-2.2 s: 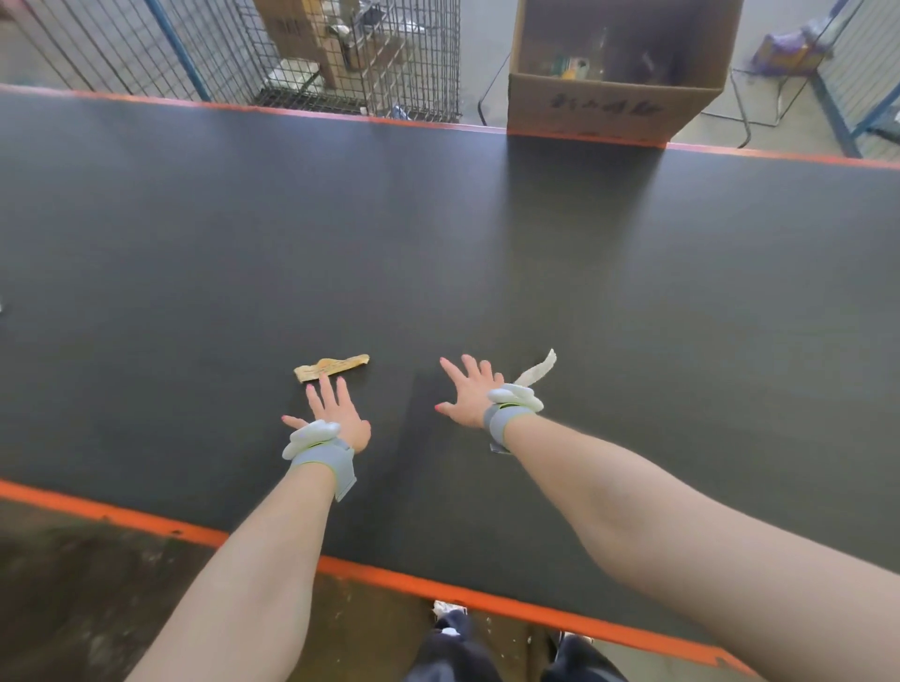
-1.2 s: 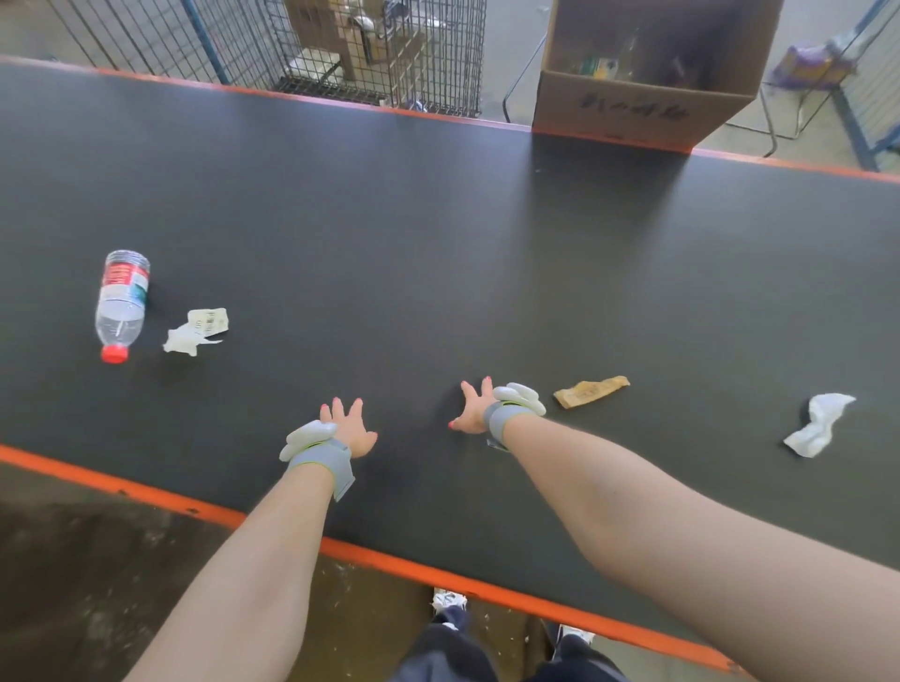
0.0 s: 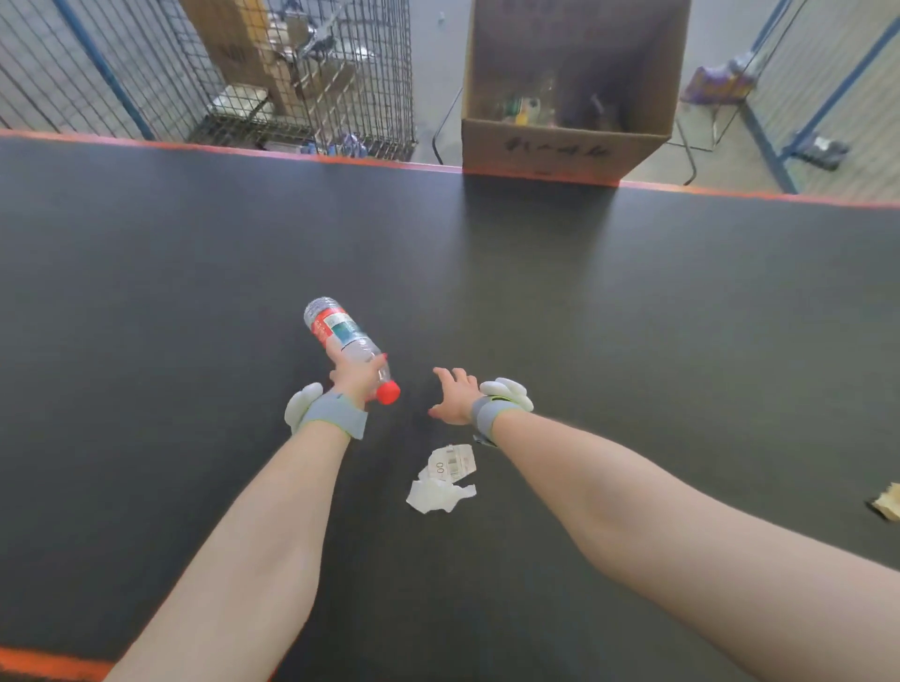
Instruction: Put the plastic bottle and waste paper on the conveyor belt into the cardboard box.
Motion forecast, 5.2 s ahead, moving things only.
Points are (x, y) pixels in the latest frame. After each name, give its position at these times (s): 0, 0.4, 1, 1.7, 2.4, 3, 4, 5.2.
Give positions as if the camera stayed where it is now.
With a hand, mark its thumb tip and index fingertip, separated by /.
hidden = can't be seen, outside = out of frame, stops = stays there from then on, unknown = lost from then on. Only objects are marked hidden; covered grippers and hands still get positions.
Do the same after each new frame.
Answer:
clear bottle with red cap and red-teal label: (349, 347) (511, 93) (574, 106) stops
white plastic bag: hidden hidden hidden hidden hidden hidden outside (275, 462)
left hand: (386, 358)/(332, 338) (532, 86)/(515, 95) (502, 235)/(466, 219) (426, 496)/(411, 438) (372, 503)/(347, 452) (316, 506)/(287, 455) (298, 500)/(271, 464) (217, 508)/(190, 462)
right hand: (432, 410)/(439, 369) (497, 246)/(511, 217) (518, 270)/(534, 241) (495, 472)/(518, 421) (473, 502)/(484, 449) (439, 494)/(450, 436) (435, 488)/(441, 435) (284, 507)/(271, 423)

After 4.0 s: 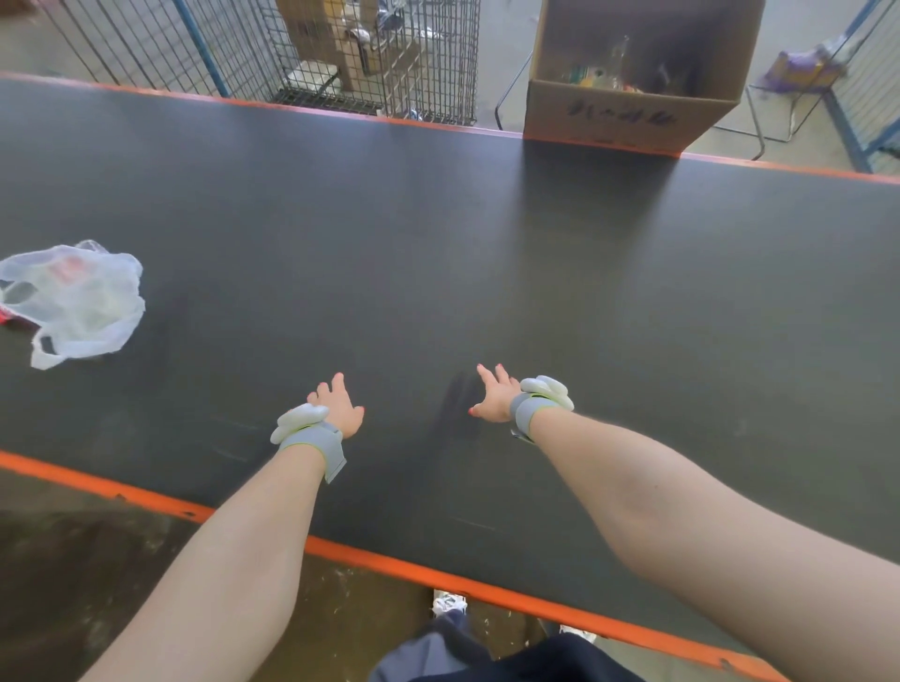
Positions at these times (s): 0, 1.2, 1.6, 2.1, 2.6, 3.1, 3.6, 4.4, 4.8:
clear bottle with red cap and red-white label: (49, 284) (49, 284) (410, 345) (509, 261) (579, 48) (624, 71) stops
white plastic bag: (79, 300) (351, 346) (496, 337) (627, 295) outside outside outside hidden hidden
left hand: (356, 407)/(334, 375) (289, 403)/(269, 364) (401, 377)/(381, 336) (535, 260)/(505, 276) (629, 24)/(627, 48) (568, 182)/(525, 167) (472, 365)/(447, 328) (418, 429)/(405, 395) (364, 427)/(377, 367)
right hand: (476, 411)/(484, 368) (346, 406)/(338, 337) (466, 352)/(486, 327) (584, 269)/(600, 254) (624, 156)/(642, 149) (581, 209)/(598, 192) (536, 374)/(553, 338) (523, 429)/(535, 409) (452, 448)/(459, 380)

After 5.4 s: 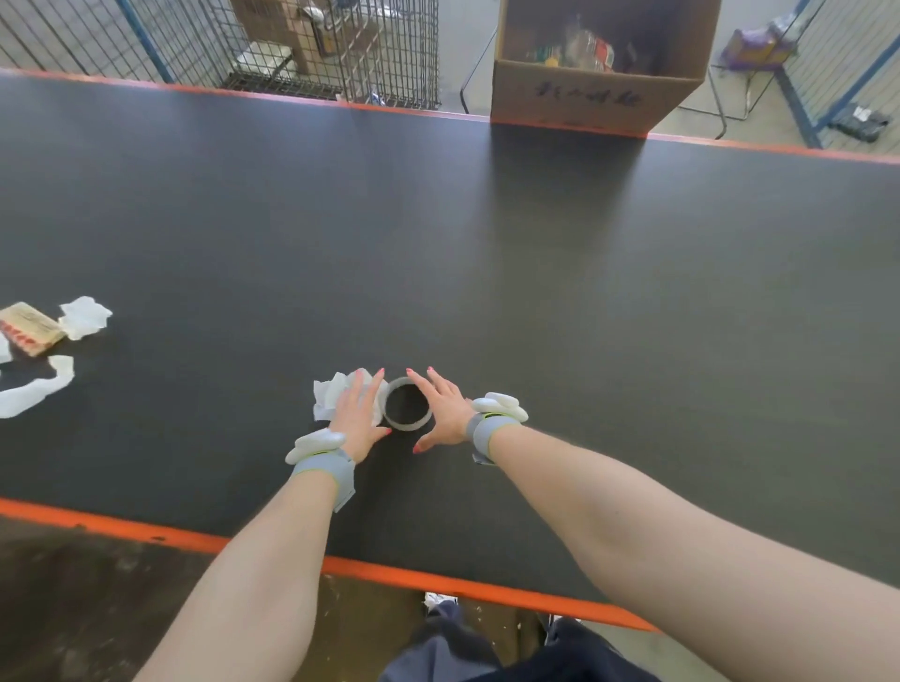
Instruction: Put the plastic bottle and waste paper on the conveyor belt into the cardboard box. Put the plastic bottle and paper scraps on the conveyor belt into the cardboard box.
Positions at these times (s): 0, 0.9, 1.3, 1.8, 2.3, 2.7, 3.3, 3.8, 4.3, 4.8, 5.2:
clear bottle with purple cap: hidden hidden hidden (13, 382) (13, 382) (265, 400) (459, 266) outside hidden hidden hidden
left hand: (392, 432)/(380, 372) (318, 445)/(275, 368) (340, 433)/(298, 384) (402, 421)/(369, 369) (358, 413)/(354, 384) (302, 447)/(278, 391) (472, 265)/(439, 270) (598, 3)/(540, 20) (515, 225)/(481, 200) (483, 395)/(453, 346) (446, 404)/(422, 361)
right hand: (417, 450)/(413, 370) (386, 436)/(389, 361) (370, 449)/(356, 365) (448, 389)/(442, 341) (400, 396)/(399, 350) (398, 406)/(388, 353) (503, 302)/(513, 252) (554, 172)/(576, 136) (531, 241)/(546, 204) (535, 375)/(582, 350) (538, 397)/(565, 342)

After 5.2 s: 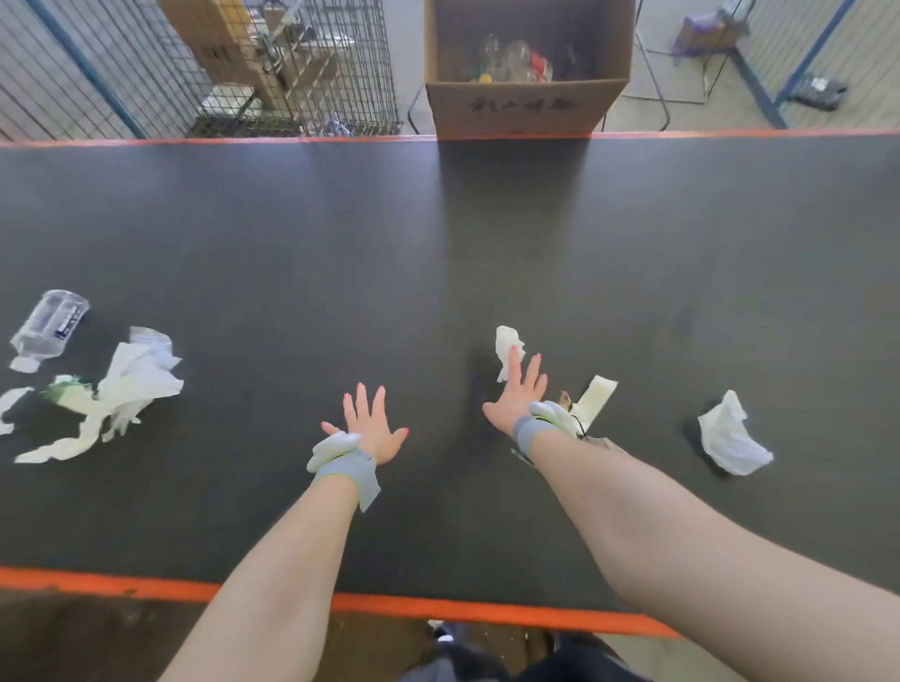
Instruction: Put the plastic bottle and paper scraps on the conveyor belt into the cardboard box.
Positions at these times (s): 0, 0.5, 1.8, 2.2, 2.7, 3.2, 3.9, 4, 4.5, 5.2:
small clear bottle with white cap: (48, 329) (48, 329) (415, 215) (479, 29) hidden hidden hidden hidden hidden hidden
crumpled white tissue strip: hidden hidden hidden hidden hidden (139, 387) (300, 411) (308, 399) (420, 396) (579, 392)
left hand: (403, 426)/(378, 386) (316, 435)/(286, 394) (380, 331)/(366, 305) (423, 205)/(405, 184) (407, 278)/(394, 252) (388, 387)/(370, 350) (330, 427)/(333, 401) (333, 407)/(336, 386) (392, 442)/(386, 384) (282, 467)/(263, 408)
right hand: (494, 409)/(515, 352) (390, 410)/(387, 357) (436, 309)/(466, 279) (464, 44)/(509, 52) (451, 225)/(478, 199) (456, 374)/(475, 343) (416, 404)/(424, 375) (418, 378)/(435, 352) (455, 403)/(455, 380) (397, 397)/(387, 394)

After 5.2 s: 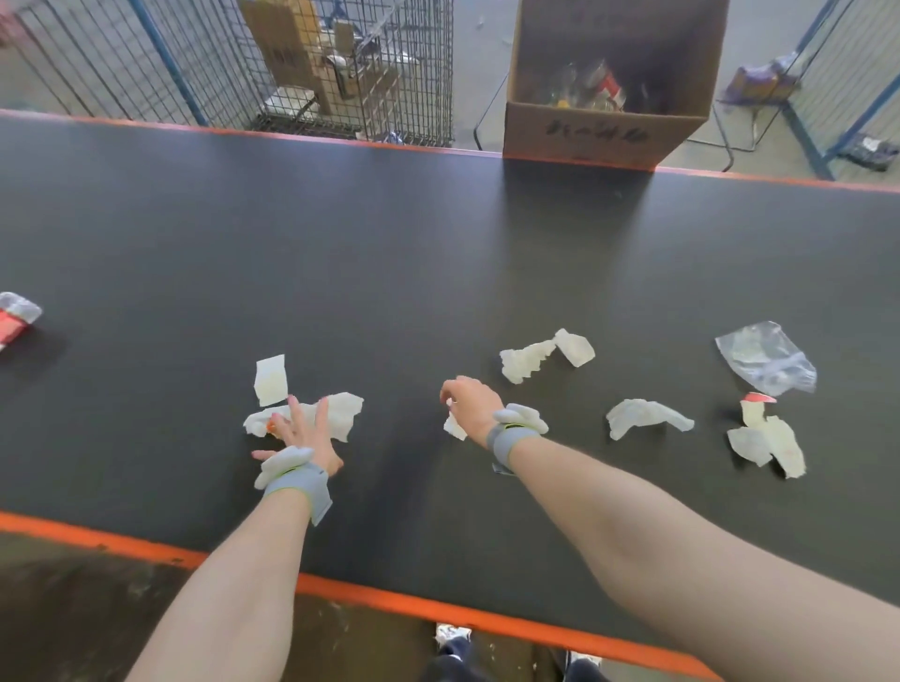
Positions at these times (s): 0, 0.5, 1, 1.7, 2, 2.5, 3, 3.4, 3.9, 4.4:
white and brown paper scraps: (304, 416) (379, 394) (455, 410) (630, 425) hidden hidden hidden hidden hidden hidden
clear bottle with red cap and red-white label: (14, 318) (14, 318) (14, 318) (396, 354) (488, 260) (574, 48) (589, 89) stops
left hand: (335, 457)/(323, 396) (361, 414)/(347, 359) (325, 430)/(294, 366) (405, 389)/(371, 345) (491, 274)/(461, 272) (604, 86)/(552, 88) (532, 262)/(508, 226) (481, 394)/(457, 355) (479, 465)/(456, 424) (494, 475)/(467, 437)
right hand: (457, 401)/(446, 396) (417, 439)/(403, 374) (426, 407)/(436, 369) (464, 383)/(461, 347) (537, 313)/(541, 281) (583, 201)/(592, 175) (559, 274)/(564, 243) (529, 397)/(539, 356) (513, 474)/(523, 421) (529, 497)/(534, 446)

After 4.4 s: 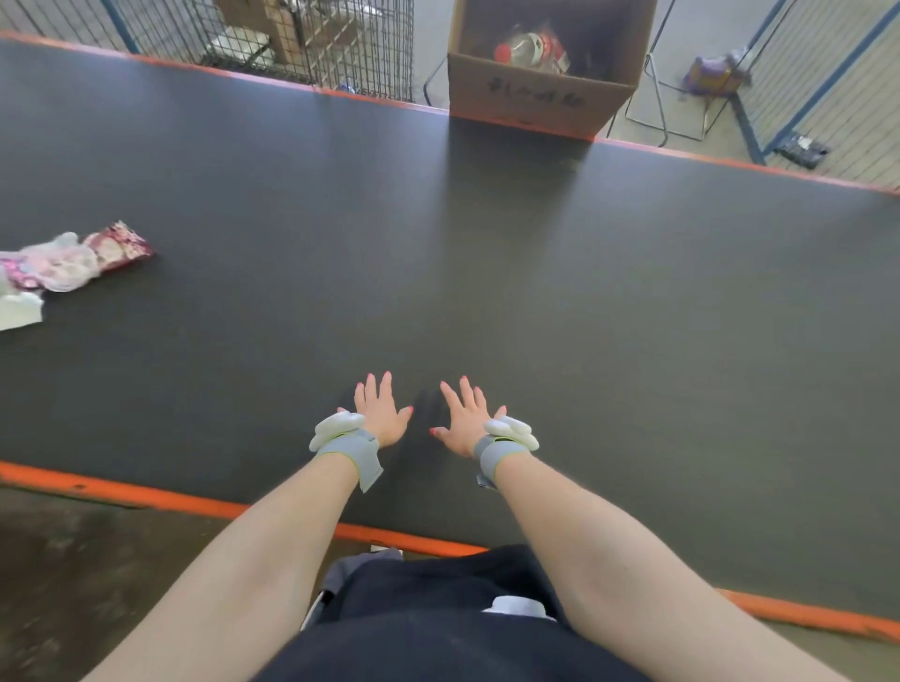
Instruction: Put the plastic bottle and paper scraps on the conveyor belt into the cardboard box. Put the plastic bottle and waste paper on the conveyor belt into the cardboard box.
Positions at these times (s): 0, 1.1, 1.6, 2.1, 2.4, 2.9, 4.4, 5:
tall clear bottle with white cap: hidden (167, 296) (303, 306) (448, 164) (502, 19) (502, 10) stops
left hand: (405, 406)/(383, 372) (314, 351)/(267, 322) (307, 348)/(268, 314) (467, 149)/(448, 183) outside/(519, 28) (476, 153)/(440, 143) (310, 370)/(282, 306) (321, 361)/(304, 326)
right hand: (436, 426)/(446, 382) (374, 345)/(385, 300) (410, 314)/(409, 282) (474, 258)/(490, 233) (487, 174)/(504, 152) (477, 186)/(494, 166) (415, 337)/(420, 308) (384, 321)/(399, 312)

